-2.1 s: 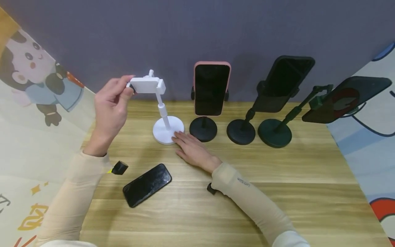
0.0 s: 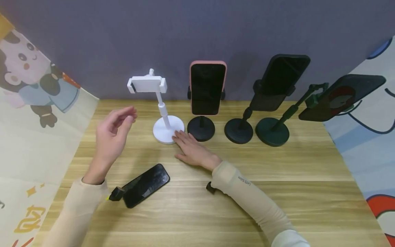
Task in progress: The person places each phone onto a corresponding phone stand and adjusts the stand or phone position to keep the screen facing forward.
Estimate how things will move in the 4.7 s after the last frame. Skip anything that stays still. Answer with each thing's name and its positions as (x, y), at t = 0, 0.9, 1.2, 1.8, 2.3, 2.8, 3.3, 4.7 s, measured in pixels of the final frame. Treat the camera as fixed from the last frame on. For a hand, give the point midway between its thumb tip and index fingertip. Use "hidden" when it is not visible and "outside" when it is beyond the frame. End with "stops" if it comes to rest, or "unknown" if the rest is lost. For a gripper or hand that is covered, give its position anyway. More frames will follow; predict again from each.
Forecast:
black smartphone: (146, 185) (146, 185) (146, 185) (142, 187) (142, 194) (142, 193) (146, 184) (162, 145)
left hand: (133, 112) (142, 142) (145, 146) (148, 147) (150, 150) (149, 152) (148, 150) (161, 160)
right hand: (175, 146) (147, 184) (146, 189) (136, 194) (141, 196) (142, 195) (142, 188) (160, 142)

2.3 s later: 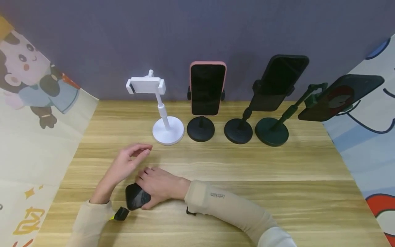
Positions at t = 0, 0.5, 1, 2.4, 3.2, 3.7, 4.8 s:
black smartphone: (142, 194) (142, 193) (146, 185) (163, 145) (162, 144) (163, 143) (168, 146)
left hand: (150, 150) (149, 153) (148, 150) (161, 161) (162, 157) (163, 155) (139, 125)
right hand: (141, 196) (142, 195) (142, 188) (160, 142) (160, 137) (160, 136) (166, 135)

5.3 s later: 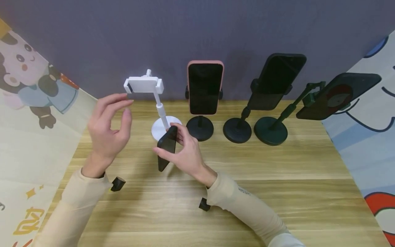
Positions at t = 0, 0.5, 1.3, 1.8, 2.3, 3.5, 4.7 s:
white phone stand: (160, 108) (160, 108) (160, 108) (160, 109) (160, 108) (160, 108) (161, 128)
black smartphone: (167, 147) (167, 149) (167, 152) (164, 153) (158, 141) (143, 102) (142, 90)
left hand: (128, 103) (125, 81) (130, 80) (131, 81) (132, 81) stops
right hand: (163, 137) (164, 140) (162, 143) (160, 144) (153, 136) (135, 98) (133, 76)

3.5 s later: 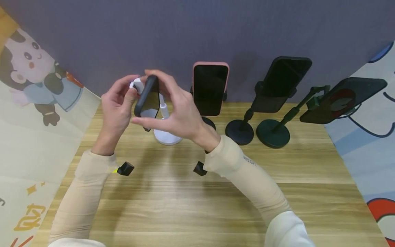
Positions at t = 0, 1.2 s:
white phone stand: (164, 108) (165, 128)
black smartphone: (148, 102) (148, 90)
right hand: (141, 97) (139, 76)

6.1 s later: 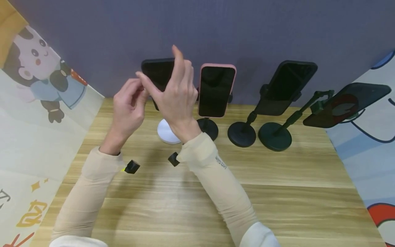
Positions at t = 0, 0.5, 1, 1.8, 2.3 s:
white phone stand: (165, 125) (166, 122) (166, 115) (167, 115) hidden
right hand: (157, 60) (176, 69) (175, 82) (174, 85) unknown

